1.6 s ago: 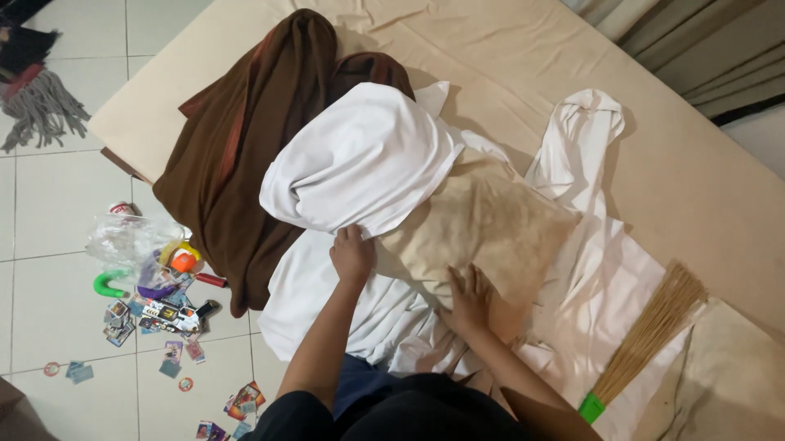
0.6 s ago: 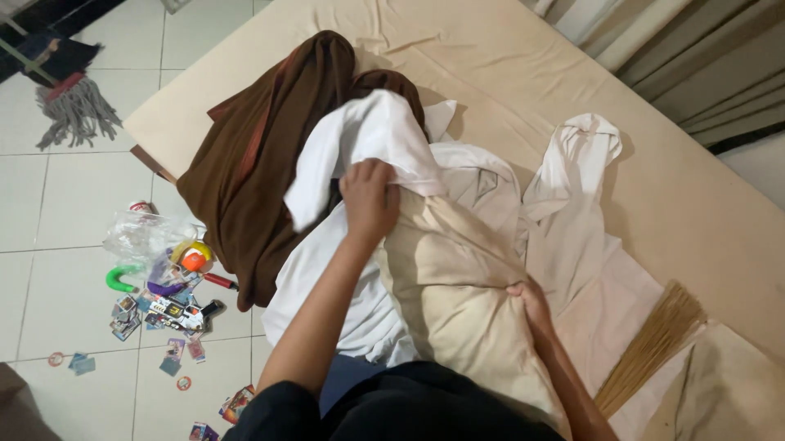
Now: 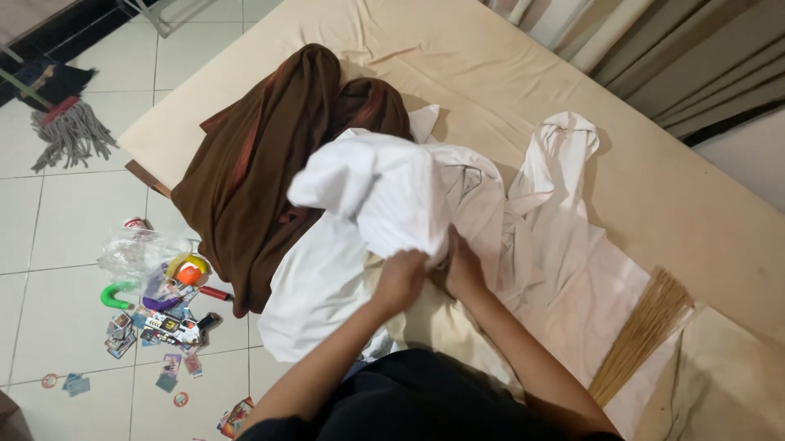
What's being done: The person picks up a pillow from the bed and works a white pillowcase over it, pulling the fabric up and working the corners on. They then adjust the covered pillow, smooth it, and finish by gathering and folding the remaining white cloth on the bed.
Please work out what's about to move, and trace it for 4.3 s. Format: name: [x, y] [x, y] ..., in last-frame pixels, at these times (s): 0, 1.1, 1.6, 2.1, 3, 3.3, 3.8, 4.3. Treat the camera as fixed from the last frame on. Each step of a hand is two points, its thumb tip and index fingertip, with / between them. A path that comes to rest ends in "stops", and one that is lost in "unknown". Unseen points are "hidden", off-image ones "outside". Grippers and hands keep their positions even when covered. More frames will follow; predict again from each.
beige pillow: [435, 312] [425, 318] [449, 326] [457, 289] [456, 249] [463, 251] [433, 273] [435, 285]
white pillowcase: [383, 194] [385, 212] [393, 221] [340, 229] [336, 220] [348, 226] [346, 222] [356, 226]
left hand: [420, 265]/[422, 258] [359, 249]/[359, 235] [416, 293]/[421, 284] [435, 257]/[435, 242] [317, 233]/[314, 234] [366, 263]/[365, 263] [336, 226]/[324, 218] [344, 218]/[343, 221]
right hand: [424, 266]/[447, 223] [447, 297]/[448, 292] [449, 289]/[471, 248] [461, 243]/[473, 209] [404, 255]/[404, 258] [413, 263]/[411, 261] [440, 218]/[458, 203] [431, 250]/[454, 236]

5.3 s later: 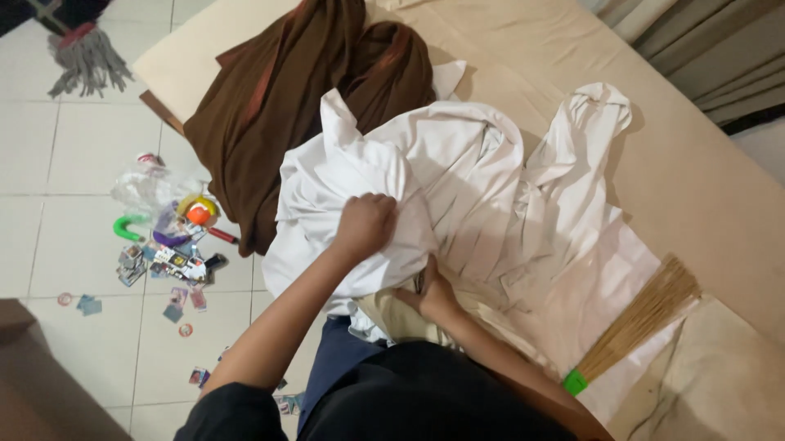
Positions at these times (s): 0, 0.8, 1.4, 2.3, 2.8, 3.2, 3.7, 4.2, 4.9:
beige pillow: [423, 312] [436, 322] [439, 313] [432, 317] [431, 319] [428, 325] [428, 325] [429, 320] [434, 311]
white pillowcase: [368, 214] [389, 224] [397, 221] [388, 224] [393, 223] [390, 232] [396, 235] [396, 230] [391, 234]
left hand: [394, 214]/[389, 217] [403, 184]/[388, 151] [403, 170]/[402, 166] [361, 213]/[366, 195] [368, 206]/[369, 201] [372, 244]/[373, 239] [373, 210]/[372, 201] [385, 191]/[375, 204] [360, 238]/[355, 239]
right hand: [394, 293]/[427, 251] [405, 318]/[409, 293] [447, 250]/[445, 243] [431, 248]/[418, 246] [417, 219]/[418, 194] [424, 226]/[415, 218] [413, 269]/[422, 241] [406, 251]/[426, 216] [421, 231]/[426, 216]

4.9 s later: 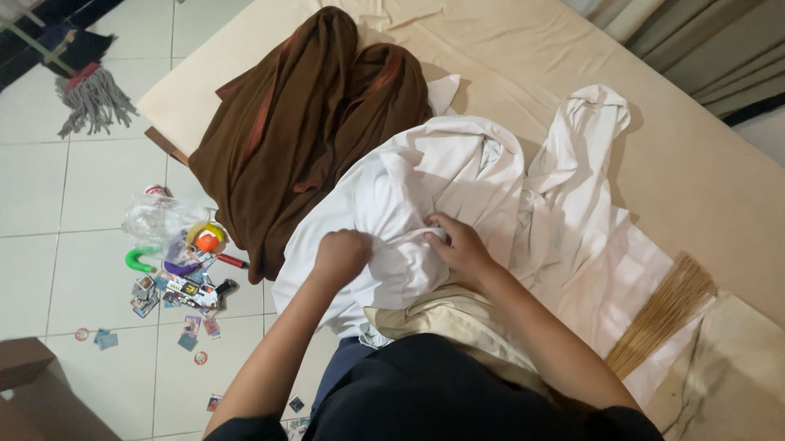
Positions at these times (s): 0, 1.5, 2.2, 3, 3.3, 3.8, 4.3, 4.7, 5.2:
beige pillow: [442, 318] [440, 319] [431, 321] [413, 325] [415, 329] [474, 314] [502, 278] [514, 260] [537, 297]
white pillowcase: [395, 243] [387, 246] [384, 243] [392, 243] [399, 243] [391, 232] [397, 279] [398, 279] [442, 315]
left hand: [364, 248]/[359, 249] [370, 244]/[362, 249] [349, 258]/[339, 264] [376, 230]/[372, 228] [391, 205]/[412, 185] [352, 213]/[357, 197] [363, 272]/[351, 255] [380, 265]/[366, 255] [486, 371]/[438, 361]
right hand: [425, 239]/[429, 222] [420, 266]/[419, 260] [403, 259]/[408, 233] [409, 313]/[424, 256] [424, 339]/[434, 262] [482, 300]/[478, 278] [500, 259]/[501, 237] [438, 242]/[437, 241] [512, 199]/[515, 201]

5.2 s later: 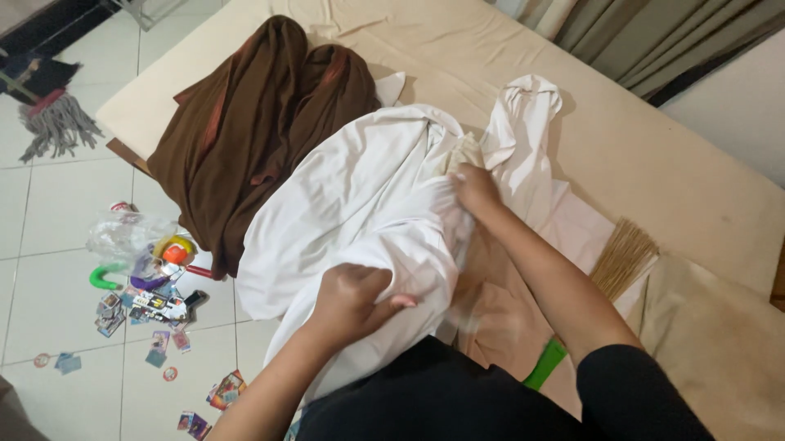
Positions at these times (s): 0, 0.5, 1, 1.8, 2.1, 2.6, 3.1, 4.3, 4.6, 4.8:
beige pillow: [472, 251] [480, 230] [478, 207] [456, 251] [478, 276] [481, 271] [511, 195] [490, 220] [483, 215] [520, 194]
white pillowcase: [386, 276] [388, 215] [364, 242] [349, 293] [381, 282] [394, 252] [381, 217] [380, 246] [371, 249] [415, 222]
left hand: [410, 302]/[367, 298] [334, 174]/[295, 170] [302, 282]/[287, 281] [325, 256]/[316, 252] [327, 233]/[320, 231] [361, 203]/[354, 196] [321, 179]/[319, 178] [359, 249]/[344, 234] [356, 250]/[348, 235] [366, 248]/[362, 228]
right hand: [454, 174]/[459, 176] [506, 154]/[513, 164] [494, 266]/[485, 262] [369, 221]/[387, 215] [442, 206]/[451, 202] [455, 208]/[466, 210] [485, 210]/[476, 206] [405, 194]/[405, 189] [398, 216]/[402, 199] [479, 189]/[481, 188]

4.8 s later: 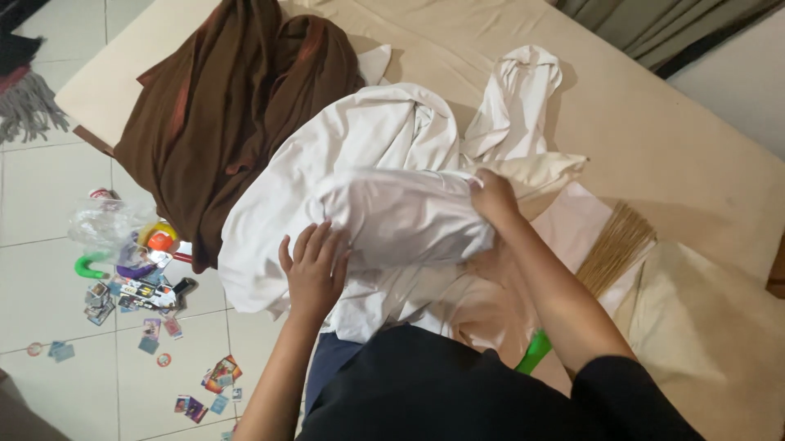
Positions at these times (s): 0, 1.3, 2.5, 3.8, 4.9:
beige pillow: [509, 190] [484, 278] [424, 317] [422, 300] [435, 305]
white pillowcase: [399, 220] [364, 233] [346, 234] [337, 212] [346, 223]
left hand: [345, 255]/[340, 233] [356, 194]/[356, 196] [311, 205]/[308, 203] [321, 223]/[314, 203] [340, 238]/[330, 227]
right hand: [467, 181]/[469, 179] [454, 257]/[447, 236] [354, 191]/[346, 174] [381, 242]/[377, 236] [387, 213]/[369, 203]

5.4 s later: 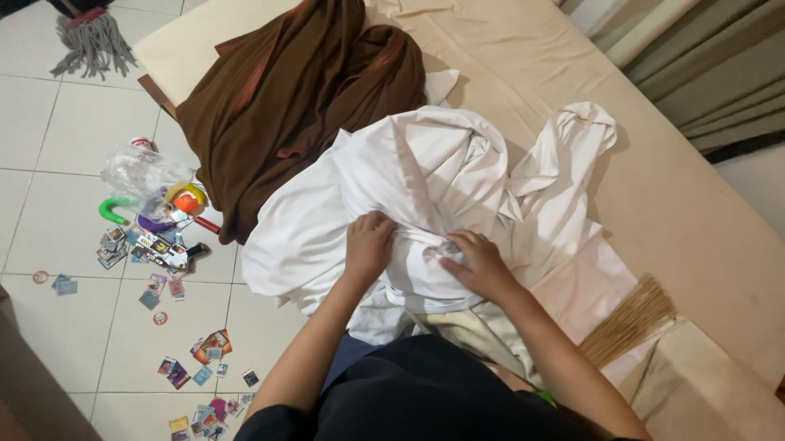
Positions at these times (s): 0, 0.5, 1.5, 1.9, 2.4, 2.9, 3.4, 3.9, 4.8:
beige pillow: [466, 328] [516, 311] [464, 309] [446, 325] [498, 309] [482, 282] [454, 303] [450, 313] [476, 308]
white pillowcase: [405, 220] [397, 242] [364, 239] [381, 257] [417, 209] [380, 238] [354, 241] [341, 254] [365, 261]
left hand: [393, 237]/[395, 225] [412, 280]/[413, 278] [326, 213]/[314, 218] [319, 213]/[308, 217] [387, 119]/[364, 128] [336, 221]/[315, 222] [344, 211]/[331, 212] [357, 203]/[345, 205] [370, 221]/[357, 191]
right hand: [442, 263]/[447, 237] [479, 282]/[458, 247] [425, 257]/[435, 253] [496, 303]/[508, 305] [583, 249]/[573, 246] [458, 333]/[454, 334] [448, 237]/[440, 233] [453, 241]/[456, 232] [473, 269]/[470, 275]

